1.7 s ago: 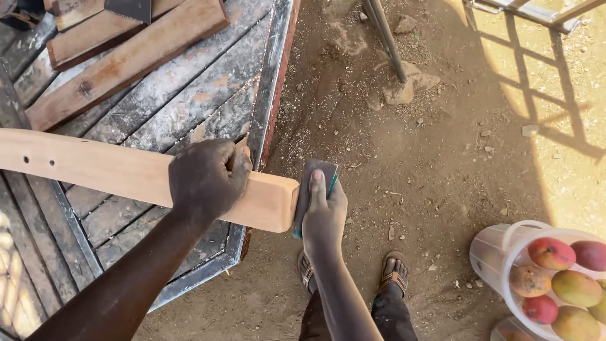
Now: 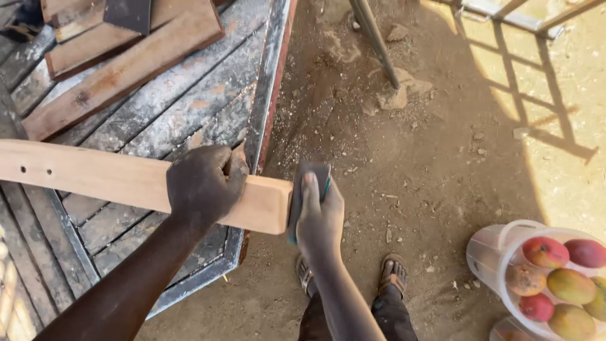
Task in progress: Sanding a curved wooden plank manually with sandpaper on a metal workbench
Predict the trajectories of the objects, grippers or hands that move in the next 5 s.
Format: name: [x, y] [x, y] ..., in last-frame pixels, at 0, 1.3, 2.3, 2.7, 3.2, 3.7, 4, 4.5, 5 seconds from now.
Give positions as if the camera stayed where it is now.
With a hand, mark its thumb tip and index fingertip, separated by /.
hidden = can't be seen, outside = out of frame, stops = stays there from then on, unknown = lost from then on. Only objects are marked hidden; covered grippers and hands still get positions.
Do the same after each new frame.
curved wooden plank with two holes: [109, 176] outside [112, 193] [107, 193] [117, 192] [112, 196] [116, 194] [117, 191] [103, 194]
green sanding block wrapped in sandpaper: [308, 194] [351, 274] [177, 221] [184, 216] [185, 196] [185, 211] [206, 235] [170, 227] [139, 211]
left hand: [236, 160]/[223, 176] [214, 160]/[216, 174] [49, 148]/[59, 152] [43, 152]/[54, 160] [50, 153]/[62, 159] [46, 160]/[57, 165] [52, 157]/[58, 163] [54, 155]/[59, 159] [48, 157]/[53, 161]
right hand: [311, 178]/[301, 191] [340, 280]/[355, 251] [170, 239]/[184, 222] [178, 236]/[190, 219] [182, 213]/[191, 203] [189, 229]/[179, 213] [210, 257]/[203, 237] [173, 243]/[166, 229] [137, 229]/[139, 216]

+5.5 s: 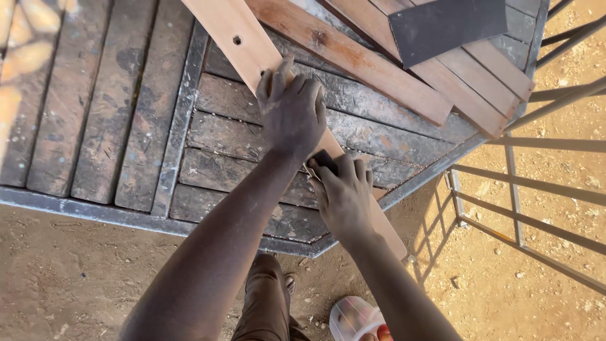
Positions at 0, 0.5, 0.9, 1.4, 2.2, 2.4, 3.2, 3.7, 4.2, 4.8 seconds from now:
curved wooden plank with two holes: [251, 57] [281, 93] [276, 90] [281, 95] [270, 80] [264, 70] [221, 10] [219, 13] [214, 0] [222, 21]
green sanding block wrapped in sandpaper: [322, 164] [348, 171] [406, 242] [420, 250] [308, 139] [345, 202] [249, 53] [266, 89] [289, 120] [325, 179]
left hand: [322, 90]/[319, 96] [272, 6]/outside [262, 12]/outside [262, 15]/[261, 13] [256, 5]/[253, 5] [247, 0]/[246, 1] outside outside outside outside
right hand: [312, 180]/[313, 169] [343, 181]/[339, 166] [396, 254]/[395, 240] [407, 262]/[408, 247] [306, 161]/[297, 137] [336, 218]/[333, 200] [237, 69]/[238, 57] [255, 105]/[252, 89] [287, 138]/[277, 116] [321, 189]/[319, 169]

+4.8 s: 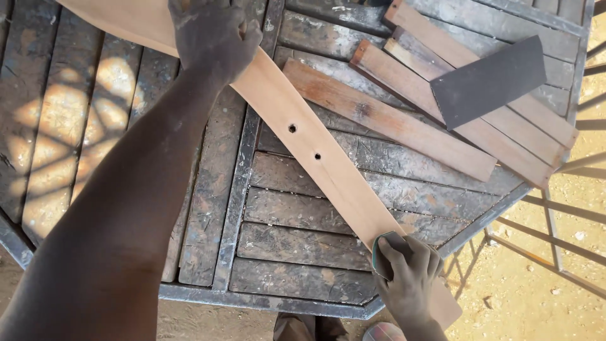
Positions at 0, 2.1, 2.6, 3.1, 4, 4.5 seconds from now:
curved wooden plank with two holes: [279, 104] [296, 161] hidden hidden [284, 162] [289, 162]
green sanding block wrapped in sandpaper: [386, 252] [369, 185] [374, 182] [371, 186] [316, 168] [410, 198]
left hand: [256, 24]/[240, 43] [249, 106]/[240, 107] unknown
right hand: [381, 259]/[381, 244] [377, 207]/[367, 193] [380, 202]/[367, 191] [374, 205]/[363, 194] [317, 188]/[314, 180] [407, 213]/[402, 183]

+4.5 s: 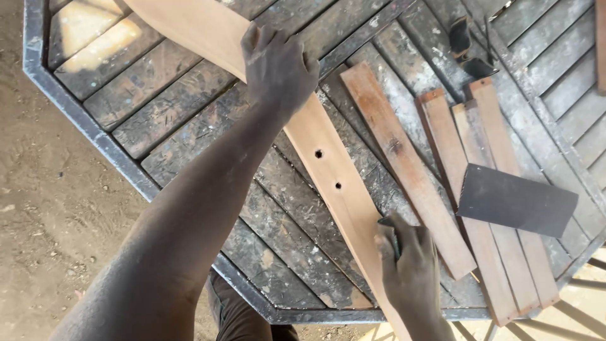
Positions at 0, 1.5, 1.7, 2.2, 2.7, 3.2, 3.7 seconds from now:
curved wooden plank with two holes: [309, 131] [295, 119] [302, 110] [299, 106] [286, 65] [245, 30] [222, 19]
green sanding block wrapped in sandpaper: [390, 232] [325, 175] [310, 132] [323, 111] [350, 143] [298, 64] [277, 41]
left hand: [309, 55]/[298, 62] [291, 29]/[288, 34] [292, 37]/[292, 36] [287, 21]/[292, 23] outside outside outside
right hand: [378, 242]/[391, 216] [319, 176]/[329, 180] [302, 139]/[317, 147] [317, 111]/[333, 116] [343, 151]/[347, 138] [291, 61]/[297, 69] [271, 35]/[281, 44]

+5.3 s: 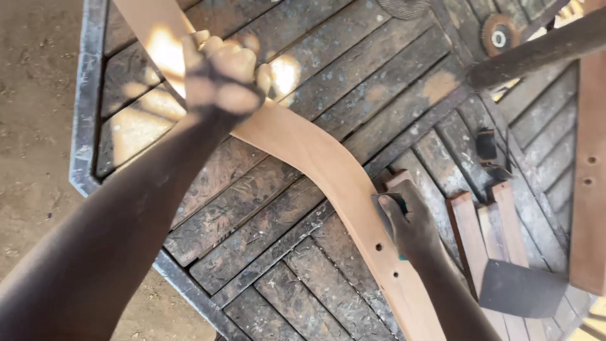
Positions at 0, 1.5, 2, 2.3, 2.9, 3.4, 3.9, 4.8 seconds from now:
curved wooden plank with two holes: [322, 161] [320, 162] [331, 161] [335, 170] [316, 225] [288, 246] [296, 240] [277, 217]
green sanding block wrapped in sandpaper: [389, 213] [357, 208] [360, 204] [387, 242] [364, 308] [349, 333] outside [294, 259]
left hand: [246, 62]/[241, 48] [268, 72]/[254, 73] [275, 66]/[262, 64] [271, 66]/[253, 70] [290, 160]/[278, 146] [270, 260]/[262, 253] [282, 297]/[278, 268] [273, 272]/[260, 241]
right hand: [385, 196]/[387, 199] [353, 214]/[355, 213] [360, 208]/[364, 212] [390, 241]/[388, 241] [372, 286]/[378, 290] [332, 329]/[364, 308] outside/[360, 311] [287, 246]/[300, 257]

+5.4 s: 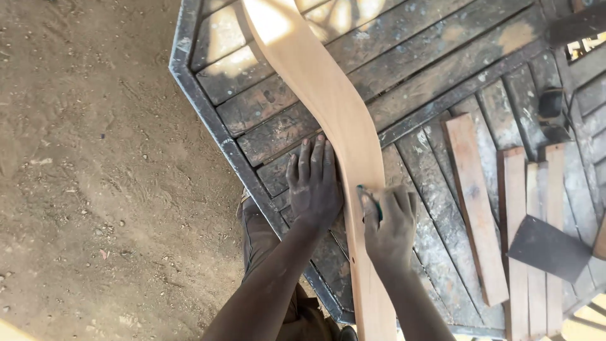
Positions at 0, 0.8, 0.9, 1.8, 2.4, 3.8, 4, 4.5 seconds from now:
curved wooden plank with two holes: [354, 137] [331, 110] [345, 125] [336, 122] [341, 123] [350, 139] [340, 129] [325, 116]
green sanding block wrapped in sandpaper: [371, 203] [345, 133] [351, 160] [355, 144] [362, 145] [378, 193] [358, 99] [339, 117]
right hand: [363, 193]/[372, 206] [343, 132]/[354, 142] [343, 155]/[356, 164] [353, 142]/[364, 145] [362, 142]/[373, 149] [370, 180]/[378, 188] [350, 100]/[361, 107] [338, 115]/[348, 127]

